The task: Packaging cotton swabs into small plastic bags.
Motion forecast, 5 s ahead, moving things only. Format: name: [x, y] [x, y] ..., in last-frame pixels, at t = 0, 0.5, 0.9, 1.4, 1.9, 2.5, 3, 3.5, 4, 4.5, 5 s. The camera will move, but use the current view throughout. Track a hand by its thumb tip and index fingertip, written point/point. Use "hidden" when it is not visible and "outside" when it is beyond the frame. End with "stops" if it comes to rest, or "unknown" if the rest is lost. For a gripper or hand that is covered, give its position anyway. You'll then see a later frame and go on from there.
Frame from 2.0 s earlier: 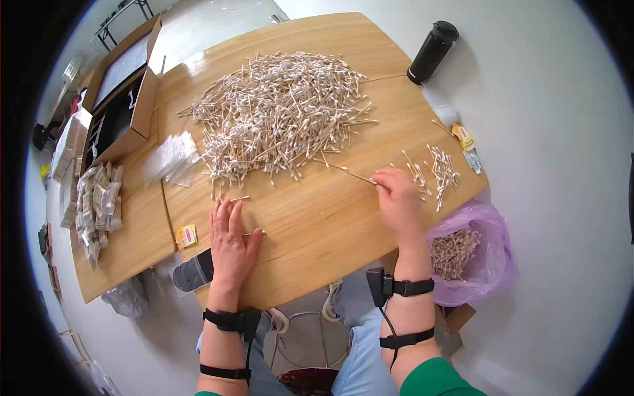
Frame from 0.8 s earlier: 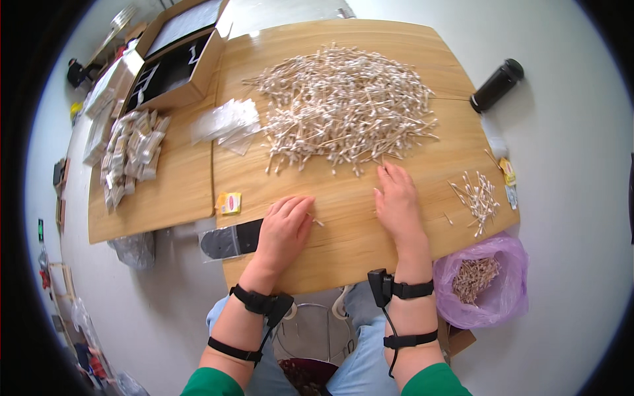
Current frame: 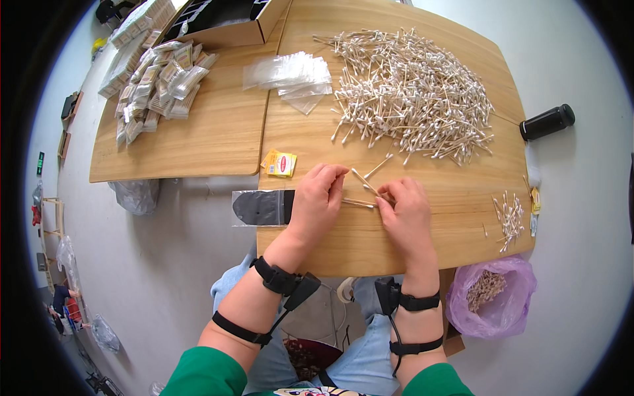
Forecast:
wooden cotton swab: [366, 182] [368, 197] hidden hidden hidden hidden hidden hidden hidden hidden hidden
wooden cotton swab: [378, 165] [381, 168] [372, 189] hidden hidden hidden hidden hidden hidden hidden hidden
wooden cotton swab: hidden hidden hidden [386, 192] [377, 195] [369, 201] hidden hidden hidden hidden hidden
left hand: [339, 178]/[343, 170] [344, 177]/[350, 165] [343, 174]/[359, 164] [365, 192]/[368, 189] [366, 189]/[367, 192] [355, 182]/[360, 187] [342, 170]/[344, 159] [356, 180]/[349, 170] [341, 178]/[338, 175] [338, 174]/[335, 170] [351, 184]/[348, 180]
right hand: [385, 196]/[385, 195] [394, 182]/[389, 171] [381, 192]/[380, 189] [403, 191]/[403, 185] [406, 190]/[407, 188] [404, 174]/[411, 147] [373, 193]/[374, 176] [370, 182]/[376, 169] [399, 173]/[402, 173] [445, 181]/[447, 182] [445, 192]/[453, 179]

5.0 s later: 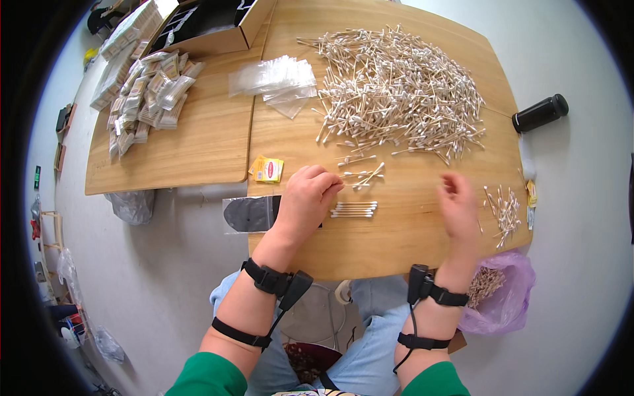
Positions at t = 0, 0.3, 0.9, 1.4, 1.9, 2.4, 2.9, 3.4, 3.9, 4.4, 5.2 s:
wooden cotton swab: hidden hidden hidden [396, 176] [399, 165] [399, 165] [407, 171] [406, 172] [353, 190] [355, 197] hidden
wooden cotton swab: hidden hidden [351, 173] [351, 173] [351, 173] [349, 174] [355, 183] [362, 200] hidden hidden hidden
left hand: [338, 186]/[335, 183] [341, 195]/[339, 192] [345, 198]/[342, 193] [347, 194]/[346, 189] [345, 192]/[343, 186] [331, 179]/[328, 174] [336, 184]/[333, 180] [349, 196]/[344, 191] [323, 172]/[330, 159] [328, 175]/[336, 158] [347, 176]/[342, 168]
right hand: [435, 190]/[443, 176] [381, 187]/[383, 168] [404, 186]/[406, 185] [405, 187]/[405, 185] [394, 191]/[399, 185] [378, 191]/[380, 181] [419, 188]/[424, 186] [424, 186]/[429, 180] [375, 193]/[381, 190] [410, 191]/[416, 188] [390, 187]/[393, 180]

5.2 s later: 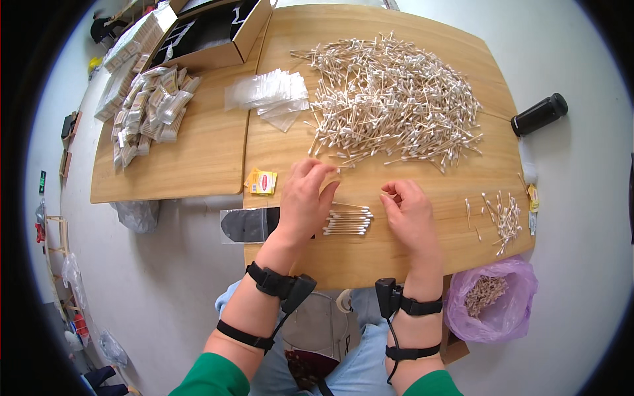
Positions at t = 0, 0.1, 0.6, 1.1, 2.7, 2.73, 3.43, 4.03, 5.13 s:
left hand: [340, 187]/[336, 179] [334, 178]/[328, 168] [337, 188]/[335, 183] [338, 190]/[334, 186] [357, 183]/[359, 172] [353, 182]/[357, 171] [343, 186]/[344, 179] [334, 197]/[345, 193] [332, 208]/[345, 207]
right hand: [385, 198]/[388, 190] [384, 195]/[387, 188] [369, 182]/[360, 162] [382, 187]/[382, 166] [383, 209]/[386, 195] [379, 209]/[382, 196] [402, 204]/[402, 200] [374, 197]/[361, 180] [427, 209]/[421, 196]

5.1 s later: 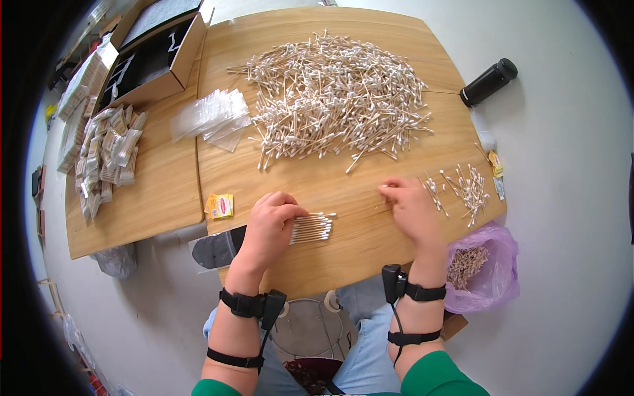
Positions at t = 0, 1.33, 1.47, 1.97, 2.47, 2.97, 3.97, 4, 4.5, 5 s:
bunch of aligned cotton swabs: [310, 228] [310, 228] [310, 228] [310, 228] [310, 228] [310, 228] [297, 230] stops
left hand: [292, 216]/[305, 213] [293, 212]/[301, 210] [283, 202]/[288, 196] [289, 201]/[282, 197] [289, 200]/[286, 199] [292, 205]/[292, 202] [255, 210]/[279, 188] [255, 210]/[279, 187] [250, 211]/[271, 186] [251, 211]/[270, 184]
right hand: [386, 197]/[378, 186] [332, 192]/[321, 169] [342, 188]/[337, 170] [344, 191]/[348, 180] [330, 198]/[327, 193] [333, 197]/[322, 193] [339, 196]/[313, 184] [341, 195]/[314, 183] [346, 195]/[319, 180] [349, 194]/[323, 185]

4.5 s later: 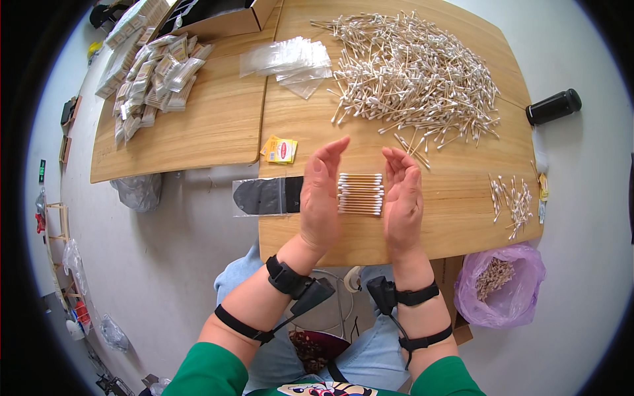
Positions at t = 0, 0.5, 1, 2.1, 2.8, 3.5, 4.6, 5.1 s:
bunch of aligned cotton swabs: [361, 194] [358, 194] [361, 192] [362, 195] [362, 198] [362, 198] [359, 195] [334, 193]
left hand: [316, 161]/[343, 141] [318, 161]/[341, 139] [334, 162]/[358, 145] unknown
right hand: [419, 170]/[391, 149] [421, 170]/[395, 155] [387, 198]/[384, 210] [389, 188]/[383, 198] [387, 182]/[382, 188] [383, 174]/[379, 173] [360, 212]/[372, 172] [339, 209]/[345, 169]

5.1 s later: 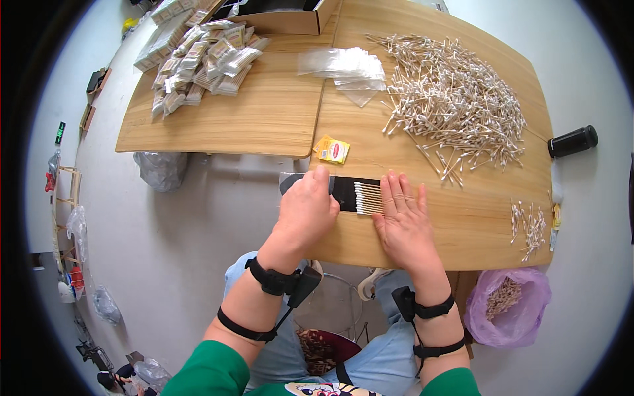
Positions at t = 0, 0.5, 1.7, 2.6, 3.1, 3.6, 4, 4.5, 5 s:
bunch of aligned cotton swabs: [374, 199] hidden [318, 192] [312, 194] stops
yellow paper label: [336, 151] [336, 151] [336, 151] [337, 151] [339, 152] [347, 177] [346, 187] [330, 193] [320, 191]
left hand: [331, 195]/[322, 182] [325, 193]/[323, 182] [311, 160]/[304, 171] [333, 156]/[324, 139] [336, 156]/[327, 148] [344, 173]/[336, 174] [322, 161]/[324, 176] [316, 153]/[322, 172] [310, 148]/[318, 170]

